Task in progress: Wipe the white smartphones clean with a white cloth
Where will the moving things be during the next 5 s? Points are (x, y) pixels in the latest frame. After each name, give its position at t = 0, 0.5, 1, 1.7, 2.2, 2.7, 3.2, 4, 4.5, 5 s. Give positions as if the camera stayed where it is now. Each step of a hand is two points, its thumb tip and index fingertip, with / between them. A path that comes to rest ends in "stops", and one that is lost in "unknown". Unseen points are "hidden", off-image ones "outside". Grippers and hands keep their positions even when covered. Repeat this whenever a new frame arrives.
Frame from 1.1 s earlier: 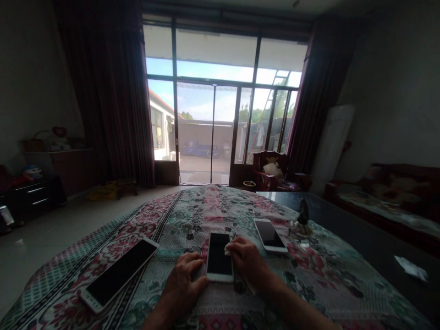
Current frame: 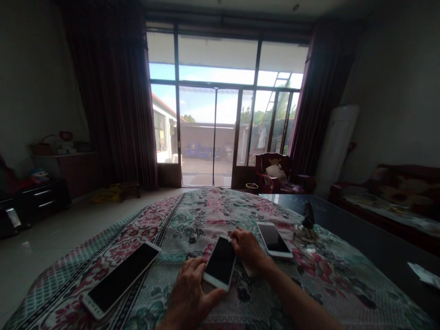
small white cloth: (231, 238) hidden hidden hidden (204, 258) hidden hidden hidden hidden hidden
left hand: (219, 290)/(210, 266) (210, 279)/(201, 256) (211, 281)/(200, 258) (210, 279)/(200, 257) (210, 278)/(200, 258) (209, 278)/(201, 257) (205, 280)/(200, 256) (206, 283)/(201, 257) stops
right hand: (236, 240)/(231, 240) (230, 242)/(228, 244) (225, 249)/(218, 251) (234, 237)/(230, 240) (212, 265)/(203, 263) (232, 238)/(224, 236) (235, 244)/(228, 245) (229, 247)/(224, 249) (225, 248)/(221, 253) (221, 254)/(217, 257)

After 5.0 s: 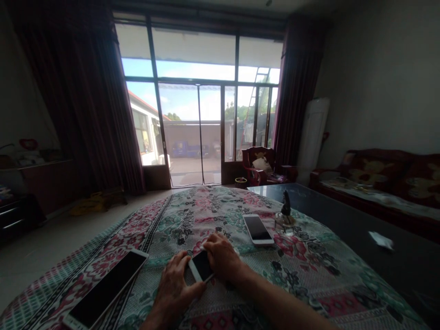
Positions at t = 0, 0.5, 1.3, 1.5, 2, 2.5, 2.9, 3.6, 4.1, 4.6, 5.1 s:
small white cloth: hidden hidden (223, 241) (225, 241) (230, 248) (229, 246) (220, 241) (218, 237) (213, 255) (219, 238) (201, 261)
right hand: (209, 250)/(205, 253) (218, 236)/(214, 239) (228, 242)/(221, 239) (231, 246)/(224, 242) (236, 252)/(227, 248) (236, 252)/(227, 246) (226, 243)/(218, 241) (225, 241)/(216, 236) (219, 259)/(211, 258) (224, 238)/(217, 238) (209, 264)/(200, 265)

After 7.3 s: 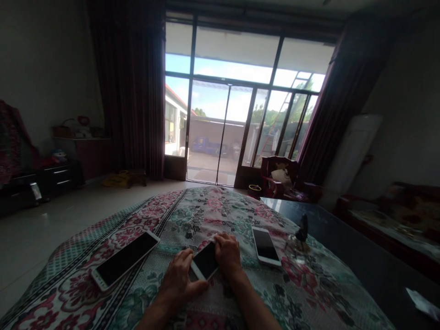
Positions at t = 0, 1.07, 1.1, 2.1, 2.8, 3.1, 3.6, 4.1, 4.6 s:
small white cloth: hidden (199, 251) (199, 251) (217, 242) (219, 239) (200, 260) (215, 243) (212, 250) (221, 242)
left hand: (200, 281)/(196, 255) (201, 278)/(198, 255) (201, 278)/(198, 255) (201, 281)/(194, 257) (201, 281)/(194, 258) (201, 279)/(195, 258) (201, 281)/(195, 258) (200, 280)/(196, 257) (204, 287)/(199, 270)
right hand: (218, 242)/(211, 238) (204, 253)/(199, 251) (204, 253)/(198, 251) (219, 242)/(214, 243) (222, 242)/(217, 243) (208, 265)/(199, 264) (219, 249)/(213, 248) (217, 254)/(210, 253) (226, 245)/(220, 243)

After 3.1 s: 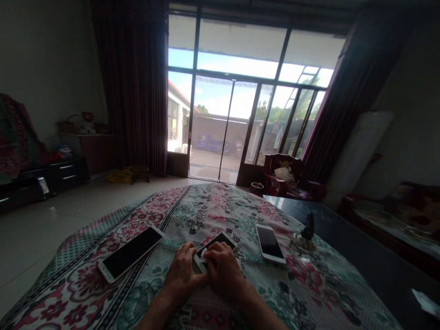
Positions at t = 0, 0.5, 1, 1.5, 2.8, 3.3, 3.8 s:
white smartphone: (214, 250) (211, 254) (211, 255) (217, 259) (220, 261) stops
small white cloth: (204, 256) (219, 239) (216, 246) (225, 238) (217, 236) (222, 254) (222, 256)
left hand: (206, 274)/(199, 253) (206, 276)/(199, 253) (204, 275)/(200, 253) (208, 282)/(203, 265) (209, 281)/(213, 260) stops
right hand: (212, 260)/(204, 259) (224, 245)/(217, 244) (221, 250)/(214, 249) (230, 242)/(224, 239) (221, 238)/(214, 238) (228, 258)/(219, 258) (228, 261)/(218, 261)

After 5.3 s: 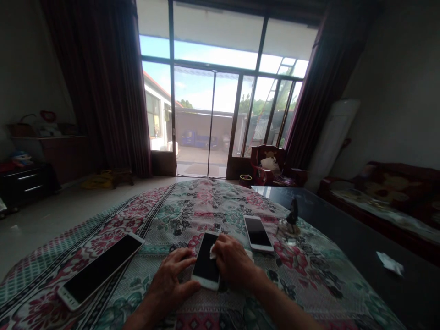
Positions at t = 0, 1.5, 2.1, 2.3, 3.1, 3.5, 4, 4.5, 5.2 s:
small white cloth: (213, 250) (206, 232) (208, 234) (204, 236) (216, 237) (202, 278) (213, 241) (215, 235) (208, 241)
left hand: (196, 282)/(200, 260) (191, 281)/(198, 262) (192, 281)/(197, 270) (192, 281)/(198, 269) (186, 281)/(201, 261) (185, 281)/(199, 261) (187, 280)/(200, 261) (186, 281)/(200, 260) (186, 281)/(197, 265)
right hand: (220, 256)/(212, 257) (210, 237)/(204, 242) (212, 237)/(207, 243) (210, 241)/(205, 246) (221, 242)/(214, 243) (213, 279)/(208, 280) (220, 250)/(209, 250) (223, 237)/(215, 237) (215, 249)/(208, 250)

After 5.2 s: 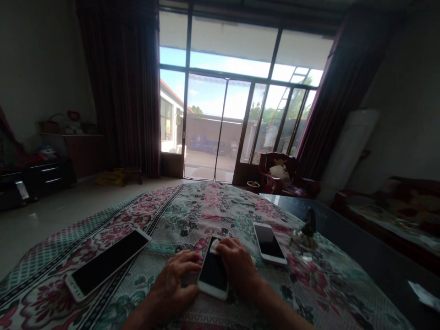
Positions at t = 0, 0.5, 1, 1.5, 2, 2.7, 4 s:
left hand: (191, 287)/(203, 271) (195, 287)/(204, 272) (201, 291)/(210, 262) stops
right hand: (223, 255)/(215, 255) (230, 247)/(221, 243) (230, 248)/(219, 242) (219, 259)/(206, 258) (219, 245)/(208, 246) (225, 264)/(209, 260) (218, 244)/(207, 243)

